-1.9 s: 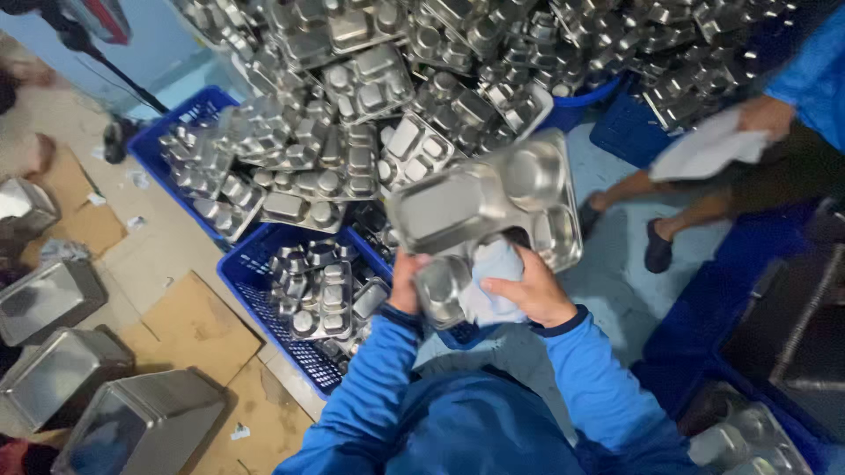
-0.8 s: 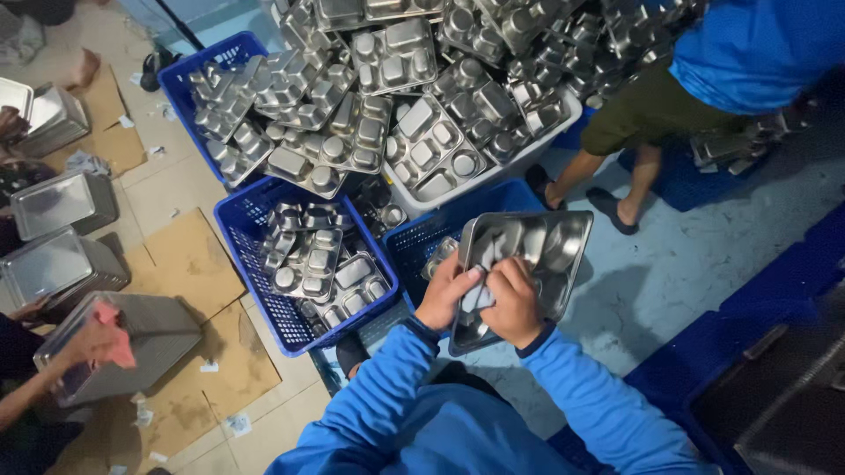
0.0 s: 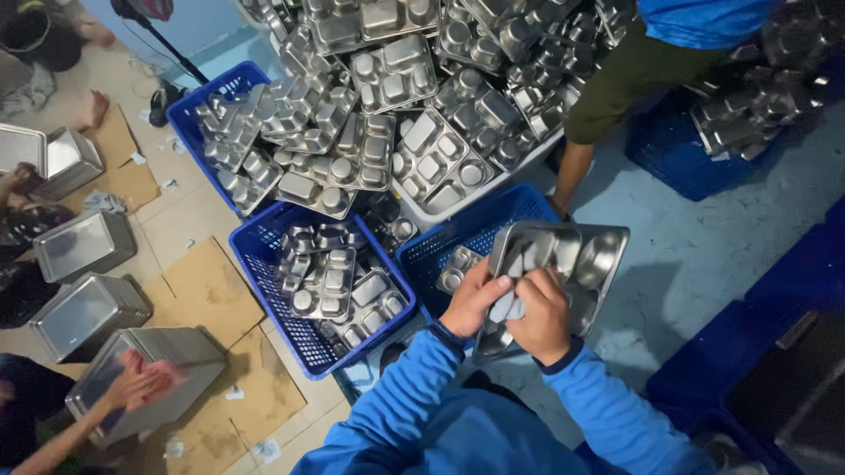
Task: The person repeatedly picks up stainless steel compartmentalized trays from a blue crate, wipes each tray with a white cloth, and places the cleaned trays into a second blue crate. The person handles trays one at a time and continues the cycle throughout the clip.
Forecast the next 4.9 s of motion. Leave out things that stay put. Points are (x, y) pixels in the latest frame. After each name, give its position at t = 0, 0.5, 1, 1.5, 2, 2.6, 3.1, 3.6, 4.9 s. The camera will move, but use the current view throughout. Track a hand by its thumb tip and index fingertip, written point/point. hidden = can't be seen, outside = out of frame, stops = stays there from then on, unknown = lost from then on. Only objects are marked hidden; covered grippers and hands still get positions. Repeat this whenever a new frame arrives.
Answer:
white cloth: (510, 288) (509, 285) (533, 300) (542, 352) (557, 333) (473, 283) (401, 252) (380, 275) (310, 246)
steel compartment tray: (554, 284) (443, 199) (474, 274) (481, 338) (481, 270) (481, 270) (481, 270) (481, 270) hidden
steel compartment tray: hidden hidden hidden hidden hidden hidden (264, 219) (256, 215) (289, 215)
left hand: (505, 279)/(516, 262) (339, 228)/(375, 218) (374, 236)/(386, 224) (451, 300)/(440, 289) (463, 322)/(416, 312) (472, 291)/(465, 274) (401, 287)/(391, 255) (295, 240)/(286, 243) (322, 264)/(359, 230)
right hand: (509, 301)/(514, 291) (528, 275)/(520, 261) (527, 294)/(520, 285) (527, 331)/(525, 332) (544, 318)/(545, 315) (472, 310)/(474, 264) (420, 260)/(420, 259) (389, 283)/(388, 282) (312, 289)/(315, 240)

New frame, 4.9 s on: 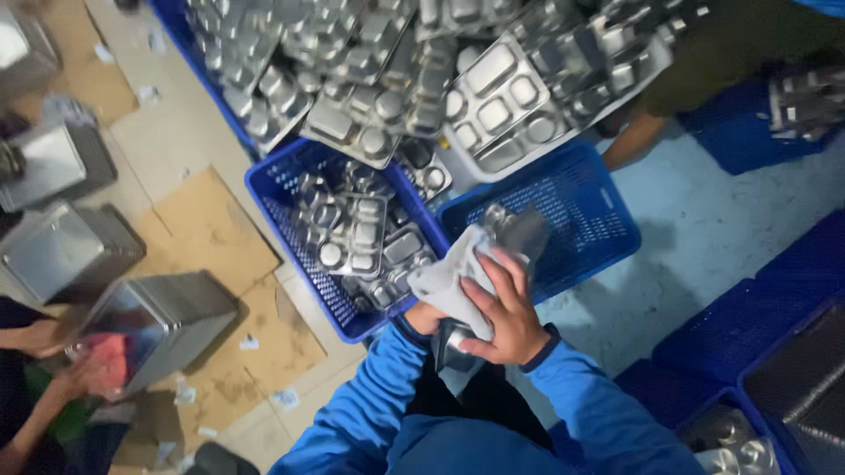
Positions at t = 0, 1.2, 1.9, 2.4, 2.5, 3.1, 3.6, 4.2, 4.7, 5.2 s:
white cloth: (456, 280) (652, 352) (791, 224) (636, 385) (586, 439) (668, 420) (757, 354) (761, 371) (594, 386) (612, 365)
steel compartment tray: (495, 277) (603, 292) (595, 307) (554, 243) (571, 229) (652, 232) (570, 224) (544, 237) (493, 309) (516, 245)
left hand: (468, 303)/(495, 248) (526, 377)/(569, 282) outside/(665, 367) (552, 425)/(575, 259) (620, 453)/(624, 272) (634, 421)/(635, 317) (578, 325)/(570, 270) (507, 269)/(525, 256) (476, 344)/(466, 323) (500, 306)/(470, 279)
right hand: (458, 336)/(468, 275) (678, 345)/(669, 326) (772, 293)/(760, 249) (697, 325)/(658, 292) (669, 367)/(619, 330) (700, 371)/(703, 347) (717, 383)/(721, 379) (810, 365)/(812, 353) (592, 365)/(593, 363) (617, 341)/(630, 334)

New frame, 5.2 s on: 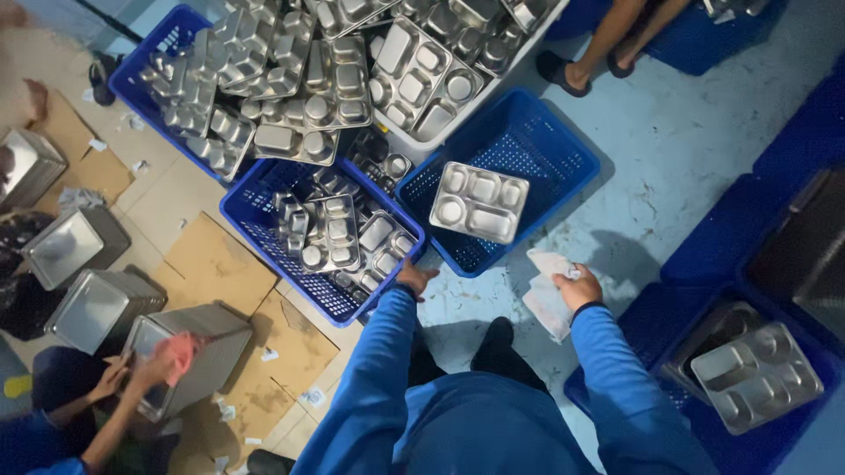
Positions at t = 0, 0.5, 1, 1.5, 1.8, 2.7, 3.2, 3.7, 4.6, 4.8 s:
white cloth: (551, 290) (468, 270) (395, 278) (415, 298) (419, 303) (479, 249) (568, 238) (585, 266) (575, 245) (546, 243)
steel compartment tray: (292, 222) (292, 222) (292, 222) (295, 224) (290, 216) (402, 202) (487, 261) (500, 249) (471, 270) (480, 269)
left hand: (441, 267)/(415, 251) (451, 253)/(453, 255) (364, 254)/(358, 261) (348, 251)/(321, 241) (335, 259)/(316, 246) (340, 251)/(354, 233) (477, 324)/(471, 277) (375, 261)/(409, 247) (440, 313)/(419, 325) (475, 329)/(447, 342)
right hand: (547, 267)/(562, 257) (479, 272)/(472, 241) (404, 271)/(398, 268) (430, 297)/(429, 288) (433, 299)/(431, 289) (470, 238)/(474, 224) (542, 250)/(525, 229) (562, 278)/(558, 258) (572, 244)/(535, 238) (544, 252)/(533, 231)

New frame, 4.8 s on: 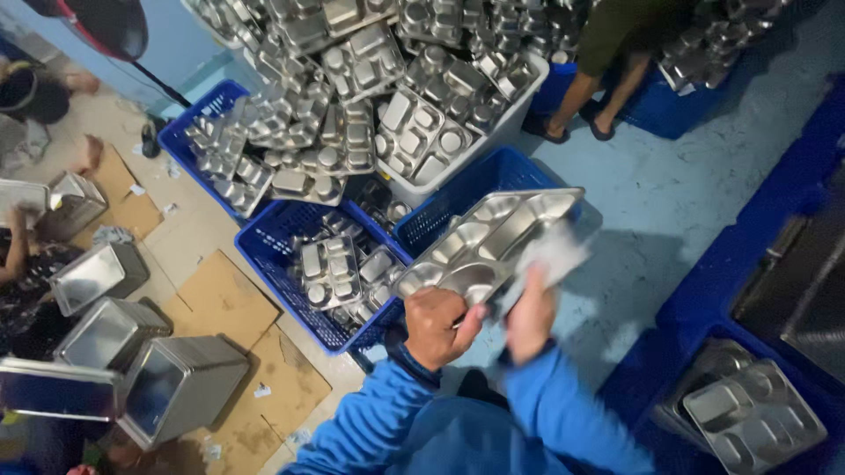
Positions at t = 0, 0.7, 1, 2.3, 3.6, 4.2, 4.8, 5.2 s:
white cloth: (551, 256) (585, 249) (538, 308) (472, 313) (428, 290) (428, 323) (434, 328) (408, 319)
steel compartment tray: (488, 248) (467, 271) (482, 267) (489, 260) stops
steel compartment tray: (330, 272) (330, 272) (330, 272) (330, 272) (223, 187) (323, 254) (342, 259) (347, 255)
left hand: (482, 311)/(455, 324) (394, 295)/(407, 272) (434, 283)/(440, 279) (404, 305)/(402, 312) (355, 282)/(356, 283) (394, 317)/(371, 326) (402, 312)/(399, 312) (394, 307)/(401, 301)
right hand: (549, 262)/(539, 246) (579, 259)/(571, 248) (539, 301)/(537, 288) (471, 308)/(472, 307) (434, 293)/(438, 276) (431, 321)/(433, 311) (439, 329)/(441, 319) (408, 337)/(399, 324)

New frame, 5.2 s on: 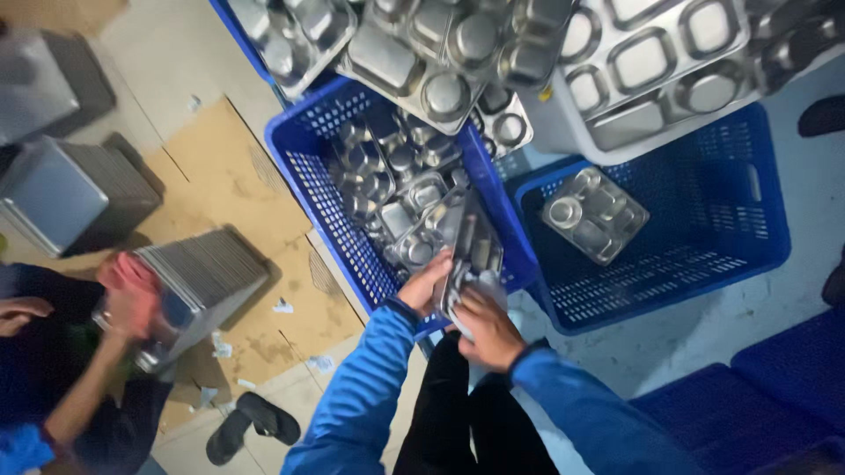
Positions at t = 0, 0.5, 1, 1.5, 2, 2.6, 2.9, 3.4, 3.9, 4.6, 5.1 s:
white cloth: (475, 301) (526, 454) outside outside outside outside outside outside outside outside outside
steel compartment tray: (469, 251) (542, 264) (614, 286) (653, 346) (498, 225) (611, 300) (601, 245) (549, 244) (526, 263) (578, 326) (610, 339)
left hand: (455, 266)/(463, 247) (500, 384)/(506, 316) (527, 463)/(565, 417) outside (443, 426)/(455, 411) outside outside outside outside outside outside
right hand: (468, 333)/(458, 306) (515, 429)/(497, 400) (820, 473)/outside outside outside outside/(646, 469) outside outside outside outside/(760, 440) (798, 473)/(732, 438)

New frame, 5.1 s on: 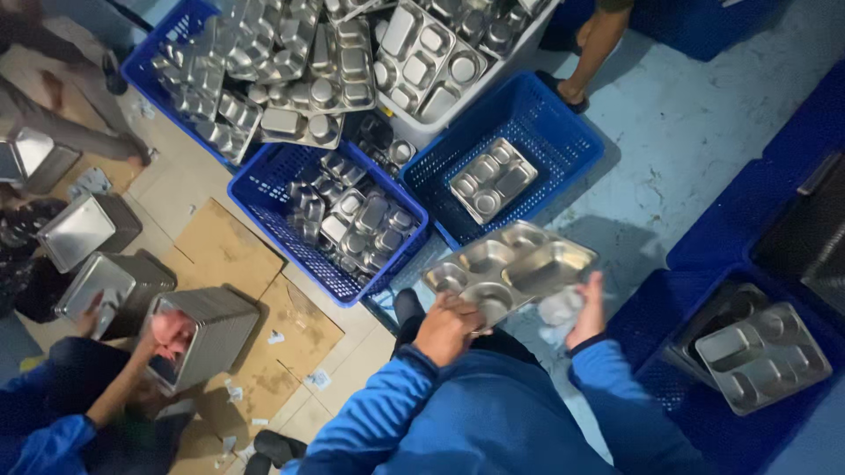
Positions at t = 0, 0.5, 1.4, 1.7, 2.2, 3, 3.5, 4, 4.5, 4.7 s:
white cloth: (560, 314) (552, 304) (615, 233) (616, 213) (589, 192) (448, 205) (379, 221) (353, 208) (370, 217) (383, 221)
steel compartment tray: (510, 273) (519, 255) (546, 241) (547, 219) (499, 184) stops
left hand: (482, 336)/(479, 329) (484, 295)/(446, 256) (512, 236)/(507, 233) (526, 219)/(504, 218) (541, 208)/(504, 214) (421, 205)/(426, 197) (366, 239)/(374, 233) (304, 252)/(302, 247) (329, 246)/(324, 245) (335, 248)/(321, 240)
right hand: (599, 276)/(567, 281) (560, 269)/(555, 272) (595, 191)/(606, 192) (597, 180)/(609, 176) (574, 182)/(567, 175) (473, 189)/(466, 190) (406, 194)/(411, 207) (415, 164)/(416, 166) (411, 182)/(404, 169) (417, 202)/(409, 191)

